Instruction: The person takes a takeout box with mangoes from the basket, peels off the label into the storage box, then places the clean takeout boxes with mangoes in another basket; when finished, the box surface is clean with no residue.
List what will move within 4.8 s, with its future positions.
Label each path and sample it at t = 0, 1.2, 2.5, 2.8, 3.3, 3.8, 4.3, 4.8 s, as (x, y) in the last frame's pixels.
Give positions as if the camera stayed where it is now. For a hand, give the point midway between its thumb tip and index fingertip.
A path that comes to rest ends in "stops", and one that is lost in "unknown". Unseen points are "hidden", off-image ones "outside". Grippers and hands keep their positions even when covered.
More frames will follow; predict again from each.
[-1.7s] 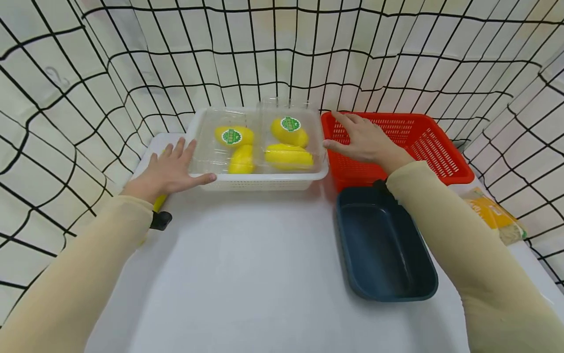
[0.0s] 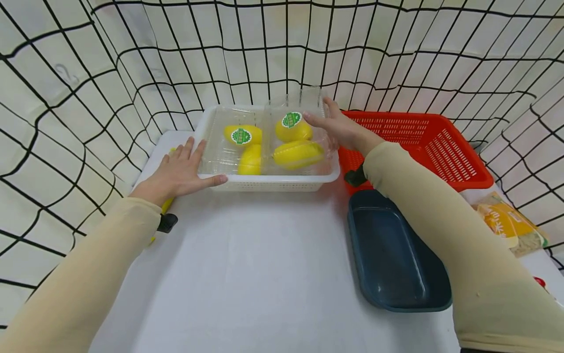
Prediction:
clear takeout box with mangoes: (298, 134) (316, 138) (300, 254) (298, 254) (298, 254) (298, 255) (298, 255) (291, 255)
round green and white label: (292, 120) (313, 121) (296, 239) (299, 241) (298, 240) (299, 241) (299, 240) (291, 241)
right hand: (304, 107) (336, 112) (318, 232) (319, 235) (318, 236) (319, 236) (318, 236) (307, 236)

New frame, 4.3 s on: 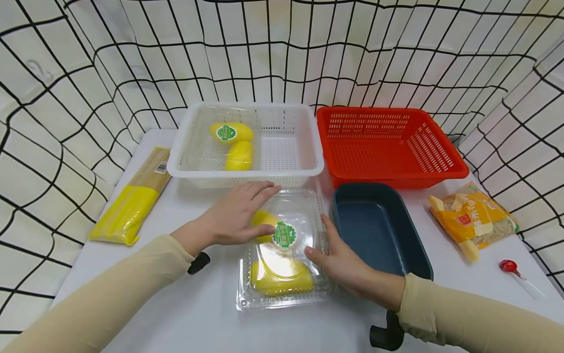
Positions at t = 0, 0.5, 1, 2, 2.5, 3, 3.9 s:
left hand: (267, 206) (257, 213) (245, 217) (255, 223) (258, 229) (255, 230) unknown
right hand: (302, 229) (292, 230) (274, 241) (278, 242) (280, 237) (283, 230) unknown

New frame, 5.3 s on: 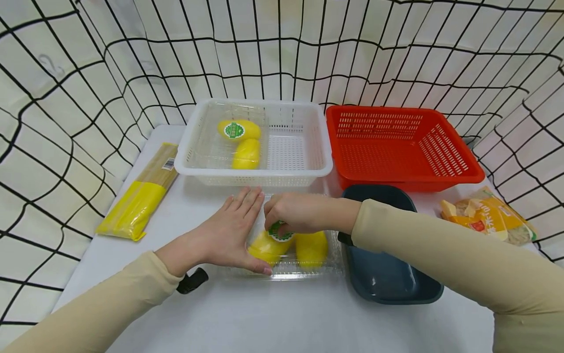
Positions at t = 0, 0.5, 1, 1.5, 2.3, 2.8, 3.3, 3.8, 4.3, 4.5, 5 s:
round green and white label: (281, 230) (282, 229) (285, 229) (286, 225) (303, 219) (316, 211) (356, 210) (357, 219) stops
right hand: (262, 236) (264, 236) (262, 231) (268, 219) (290, 207) (303, 199) (343, 201) (347, 209) stops

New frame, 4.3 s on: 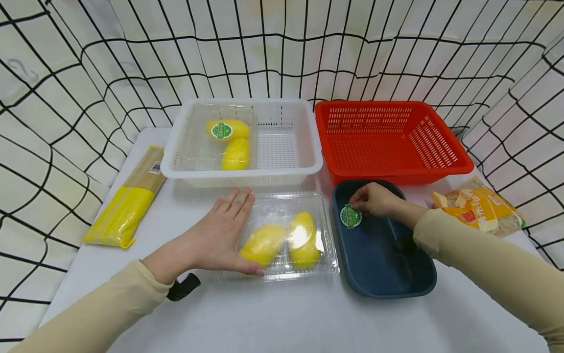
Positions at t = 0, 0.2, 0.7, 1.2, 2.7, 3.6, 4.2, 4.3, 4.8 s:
clear takeout box with mangoes: hidden hidden hidden hidden (275, 240) (271, 247) (264, 247) stops
right hand: (340, 207) (340, 207) (340, 208) (341, 208) (283, 232) (281, 229) (282, 233) (281, 230) (278, 213)

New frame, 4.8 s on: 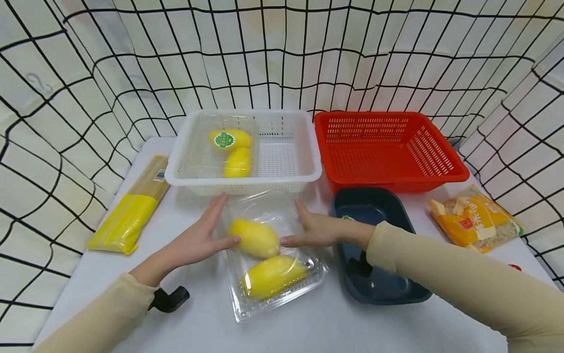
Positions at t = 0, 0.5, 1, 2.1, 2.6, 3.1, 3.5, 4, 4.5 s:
clear takeout box with mangoes: (267, 252) (267, 250) (265, 248) (264, 249) (265, 250) (270, 248) (296, 225) (371, 138) (390, 115)
left hand: (224, 214) (232, 219) (235, 223) (231, 225) (214, 187) (182, 162) (183, 162) unknown
right hand: (279, 218) (278, 216) (272, 217) (264, 223) (273, 225) (282, 217) (303, 191) (377, 118) (398, 97)

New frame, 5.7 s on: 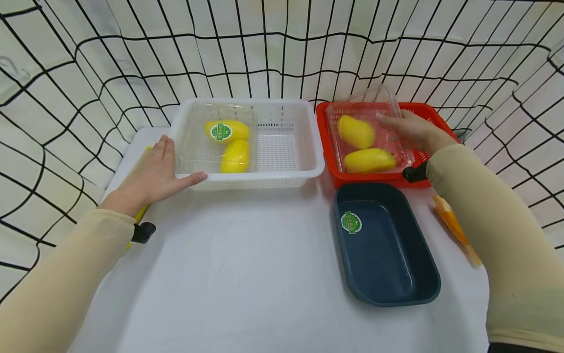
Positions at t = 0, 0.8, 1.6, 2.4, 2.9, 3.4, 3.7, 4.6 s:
right hand: (365, 117) (377, 122) (372, 137) (371, 143) (372, 144) unknown

